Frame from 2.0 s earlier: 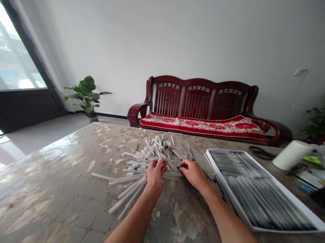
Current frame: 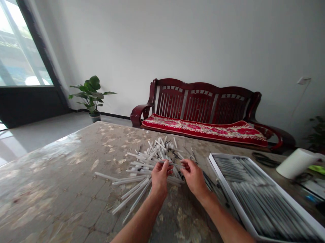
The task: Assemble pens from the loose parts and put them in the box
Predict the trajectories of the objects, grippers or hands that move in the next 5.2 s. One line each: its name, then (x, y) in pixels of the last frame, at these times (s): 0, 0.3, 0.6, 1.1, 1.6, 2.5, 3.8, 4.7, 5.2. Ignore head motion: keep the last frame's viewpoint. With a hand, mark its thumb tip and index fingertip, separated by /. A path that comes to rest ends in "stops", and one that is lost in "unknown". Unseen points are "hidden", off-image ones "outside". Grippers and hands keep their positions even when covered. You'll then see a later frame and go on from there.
translucent grey pen: (164, 163) (166, 164) (171, 166) (183, 169) (274, 200) hidden hidden hidden hidden
bunch of translucent pen barrels: (133, 194) (133, 194) (133, 194) (133, 194) (133, 194) (136, 193) (139, 183) stops
left hand: (170, 160)/(167, 162) (172, 161)/(170, 164) (176, 164)/(173, 164) (185, 172)/(181, 167) (196, 190)/(195, 188) (146, 209)/(145, 181) (188, 189)/(191, 190) (173, 168)/(173, 169) (172, 166)/(170, 170)
right hand: (183, 169)/(180, 162) (184, 169)/(181, 166) (182, 170)/(183, 167) (194, 166)/(192, 164) (261, 179)/(257, 172) (170, 188)/(167, 173) (198, 178)/(196, 176) (214, 178)/(210, 177) (207, 174)/(205, 175)

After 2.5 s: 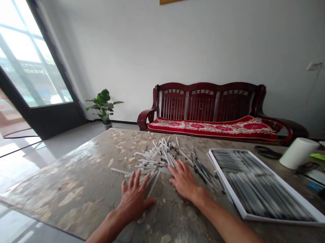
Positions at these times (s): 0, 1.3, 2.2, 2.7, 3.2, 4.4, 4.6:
thin pen refill: hidden hidden hidden (207, 167) (185, 167) hidden hidden
bunch of translucent pen barrels: (144, 184) (146, 176) stops
left hand: (152, 196)/(150, 174) (187, 179)/(190, 180) (174, 163)/(173, 163) (172, 161)/(171, 164) (171, 161)/(171, 164) (173, 164)/(172, 164) (173, 165)/(172, 164)
right hand: (172, 180)/(169, 167) (197, 171)/(196, 169) (212, 170)/(209, 170) (204, 167)/(203, 168) (193, 170)/(189, 170) (200, 169)/(196, 168) (198, 170)/(195, 170)

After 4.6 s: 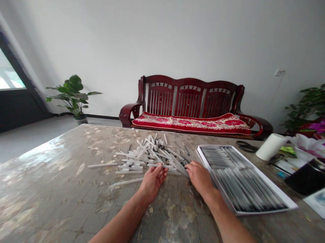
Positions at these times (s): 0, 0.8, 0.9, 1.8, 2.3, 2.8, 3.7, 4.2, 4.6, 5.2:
translucent grey pen: (158, 165) (160, 166) (160, 166) (162, 167) (163, 167) (164, 167) (164, 167) (164, 177) (155, 165) (153, 162)
small dark pen tip: (186, 167) (178, 166) (178, 167) (176, 167) hidden hidden hidden hidden hidden hidden
left hand: (161, 166)/(160, 166) (163, 165)/(162, 166) (163, 166)/(162, 166) (167, 165)/(163, 167) (168, 165)/(164, 167) (168, 166)/(165, 168) (168, 166)/(165, 168) (171, 170)/(175, 182) (160, 161)/(162, 162) (157, 161)/(156, 161)
right hand: (188, 170)/(184, 169) (180, 168)/(178, 167) (179, 168)/(177, 166) (178, 167)/(177, 167) (179, 165)/(177, 172) (178, 165)/(177, 173) (176, 165)/(177, 174) (178, 165)/(177, 175) (174, 170)/(168, 169) (184, 171)/(177, 166)

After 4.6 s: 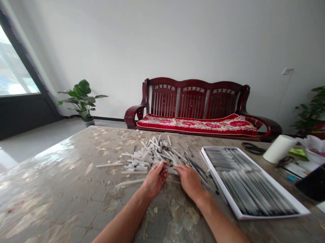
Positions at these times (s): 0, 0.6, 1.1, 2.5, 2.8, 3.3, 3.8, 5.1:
translucent grey pen: (160, 165) (157, 163) (158, 164) (153, 163) (152, 163) (152, 163) (143, 161) (137, 161)
left hand: (165, 162)/(166, 163) (162, 162)/(161, 161) (162, 162)/(160, 164) (157, 160)/(155, 162) (156, 160)/(155, 162) (157, 160)/(155, 162) (144, 157)/(145, 158) (136, 159)/(139, 158)
right hand: (179, 171)/(173, 170) (188, 173)/(181, 167) (193, 168)/(188, 164) (176, 165)/(171, 166) (177, 167)/(174, 166) (178, 166)/(176, 166) (178, 166)/(173, 166) (160, 158)/(157, 158)

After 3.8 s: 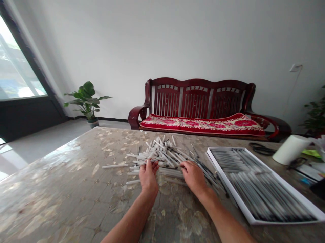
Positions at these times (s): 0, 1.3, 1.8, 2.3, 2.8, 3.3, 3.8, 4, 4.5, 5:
translucent grey pen: (149, 162) (142, 162) (145, 162) (148, 162) (157, 163) (158, 162) (163, 165) (165, 165) (171, 162) (236, 162)
left hand: (150, 158)/(150, 160) (142, 160)/(144, 160) (147, 159)/(148, 159) (150, 158)/(151, 159) (159, 159)/(158, 163) (159, 159)/(158, 163) (164, 162)/(162, 164) (165, 162)/(163, 164) (171, 165)/(169, 163) (180, 174)/(178, 172)
right hand: (184, 168)/(179, 167) (166, 159)/(162, 159) (166, 161)/(166, 161) (171, 161)/(167, 160) (178, 162)/(180, 162) (178, 164)/(180, 163) (177, 168)/(175, 166) (176, 167)/(175, 168) (178, 160)/(178, 159) (234, 151)/(233, 154)

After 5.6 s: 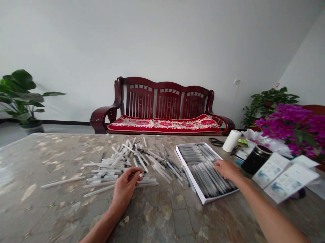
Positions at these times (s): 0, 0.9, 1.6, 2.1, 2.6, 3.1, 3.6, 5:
thin pen refill: hidden hidden hidden hidden hidden (165, 154) (160, 161) (146, 165)
left hand: (142, 172)/(141, 171) (131, 166)/(132, 166) (131, 168)/(133, 165) (124, 162)/(127, 163) (130, 163)/(130, 165) (132, 166)/(130, 168) (134, 167)/(133, 169) (135, 167)/(134, 168)
right hand: (215, 166)/(217, 171) (143, 163)/(144, 160) (152, 157)/(150, 161) (167, 152)/(166, 150) unknown

